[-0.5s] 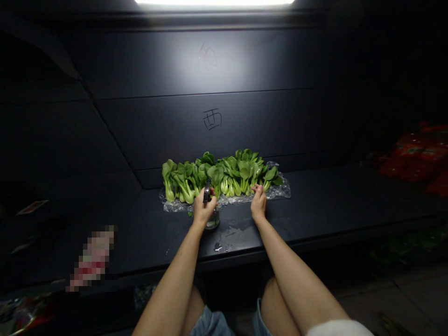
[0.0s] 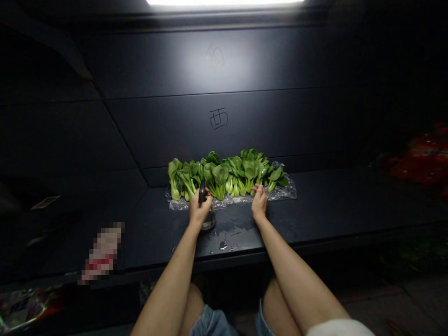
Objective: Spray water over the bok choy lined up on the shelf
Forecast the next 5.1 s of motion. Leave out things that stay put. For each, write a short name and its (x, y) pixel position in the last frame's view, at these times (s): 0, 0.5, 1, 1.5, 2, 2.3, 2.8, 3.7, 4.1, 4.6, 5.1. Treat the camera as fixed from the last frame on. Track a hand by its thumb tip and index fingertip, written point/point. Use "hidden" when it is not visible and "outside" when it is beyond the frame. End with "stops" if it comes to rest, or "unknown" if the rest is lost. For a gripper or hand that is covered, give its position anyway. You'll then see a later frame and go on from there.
clear spray bottle with black nozzle: (206, 208) (201, 210) (193, 211) (186, 213) (179, 212) (175, 213) (171, 215) (187, 215) (200, 214) (210, 213) (215, 212)
left hand: (211, 196)/(210, 192) (206, 197)/(205, 192) (198, 197)/(196, 193) (190, 198)/(189, 195) (182, 199)/(181, 196) (177, 200)/(175, 195) (172, 200)/(170, 196) (192, 200)/(191, 195) (206, 201)/(206, 196) (215, 202)/(217, 197) (221, 202)/(222, 197)
right hand: (262, 186)/(254, 185) (258, 186)/(250, 186) (251, 187)/(244, 186) (246, 187)/(241, 186) (244, 188)/(238, 186) (243, 188)/(238, 187) (241, 189)/(236, 187) (244, 188)/(238, 186) (249, 187)/(243, 185) (257, 187)/(250, 184) (262, 187)/(255, 185)

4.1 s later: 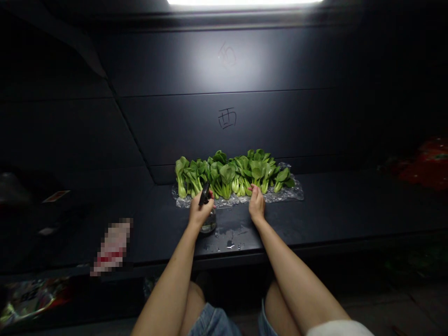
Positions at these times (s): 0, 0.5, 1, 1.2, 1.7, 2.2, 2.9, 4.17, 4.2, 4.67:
clear spray bottle with black nozzle: (207, 212) (217, 211) (222, 210) (225, 210) (227, 209) (232, 209) (236, 210) (248, 207) (248, 207) (251, 204)
left hand: (213, 199)/(213, 194) (222, 201)/(224, 195) (228, 201)/(230, 196) (231, 201)/(232, 196) (233, 201)/(234, 195) (239, 202)/(240, 196) (243, 202)/(246, 197) (256, 199)/(258, 194) (256, 199)/(259, 194) (257, 195)/(259, 191)
right hand: (257, 187)/(250, 185) (264, 187)/(257, 184) (270, 187)/(261, 185) (272, 187)/(264, 185) (273, 187)/(265, 186) (267, 188)/(266, 186) (272, 187)/(266, 184) (288, 186)/(278, 182) (288, 186)/(278, 181) (298, 188)/(287, 183)

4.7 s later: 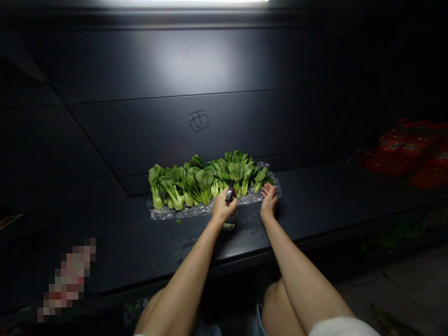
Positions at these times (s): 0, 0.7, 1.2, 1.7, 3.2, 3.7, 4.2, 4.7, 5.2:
clear spray bottle with black nozzle: (229, 209) (225, 209) (217, 211) (214, 211) (195, 213) (185, 216) stops
left hand: (234, 199)/(236, 194) (229, 197)/(230, 193) (223, 198)/(223, 194) (219, 199)/(219, 195) (199, 201)/(198, 196) (190, 201)/(189, 198) (188, 204)/(187, 196) stops
right hand: (275, 187)/(265, 183) (269, 186)/(261, 182) (261, 186)/(255, 182) (257, 187)/(251, 182) (237, 190)/(236, 184) (205, 196)/(210, 196) (206, 195)/(209, 190) (209, 194)/(211, 188) (207, 198)/(211, 186)

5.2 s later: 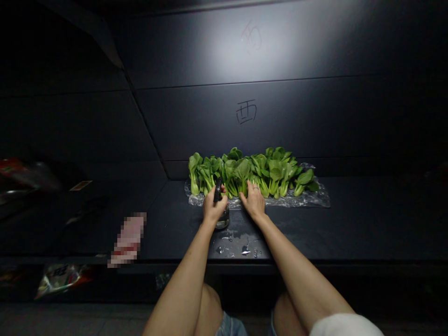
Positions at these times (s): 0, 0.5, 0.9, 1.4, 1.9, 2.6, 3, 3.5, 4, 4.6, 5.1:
clear spray bottle with black nozzle: (221, 208) (220, 208) (214, 206) (213, 206) (208, 207) (197, 206) stops
left hand: (225, 196)/(225, 189) (224, 194)/(224, 188) (218, 192)/(217, 188) (216, 192)/(215, 188) (210, 191)/(210, 189) (200, 194)/(200, 188) stops
right hand: (242, 192)/(247, 180) (244, 191)/(248, 182) (245, 190)/(249, 182) (248, 191)/(251, 182) (238, 191)/(235, 188) (214, 194)/(217, 194) (218, 188)/(221, 188) (217, 193)/(214, 190) unknown

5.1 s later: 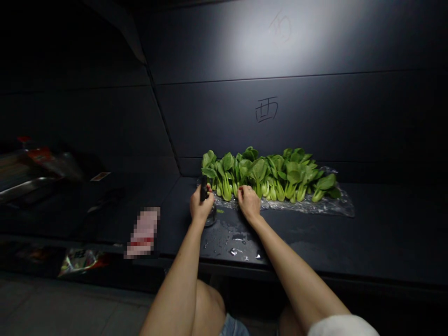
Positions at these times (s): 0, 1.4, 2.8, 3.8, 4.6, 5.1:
clear spray bottle with black nozzle: (208, 205) (211, 205) (206, 206) (209, 206) (222, 207) (227, 205)
left hand: (211, 193)/(211, 186) (214, 193)/(215, 187) (210, 192)/(209, 186) (213, 193)/(212, 187) (227, 192)/(227, 187) (231, 192)/(231, 185)
right hand: (240, 191)/(240, 190) (236, 192)/(240, 190) (243, 190)/(244, 187) (255, 190)/(253, 187) (263, 191)/(260, 188) (269, 192)/(266, 189)

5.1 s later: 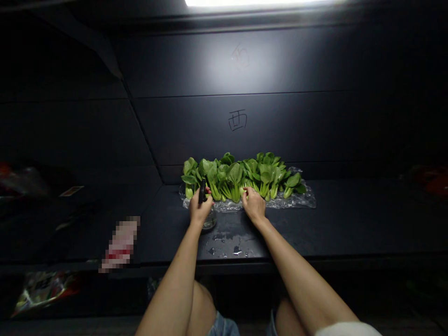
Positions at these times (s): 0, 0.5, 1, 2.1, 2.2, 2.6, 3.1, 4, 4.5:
clear spray bottle with black nozzle: (206, 208) (213, 208) (221, 207) (236, 206) (238, 206) (243, 207) stops
left hand: (210, 195)/(210, 189) (216, 195)/(216, 189) (224, 196)/(224, 189) (240, 197)/(240, 190) (241, 197)/(242, 190) (248, 197)/(248, 192) stops
right hand: (245, 193)/(243, 190) (251, 193)/(249, 189) (263, 193)/(261, 190) (269, 194)/(266, 190) (270, 194)/(267, 190) (272, 195)/(269, 191) (272, 196)/(270, 192) (264, 194)/(267, 190) (263, 194)/(267, 188)

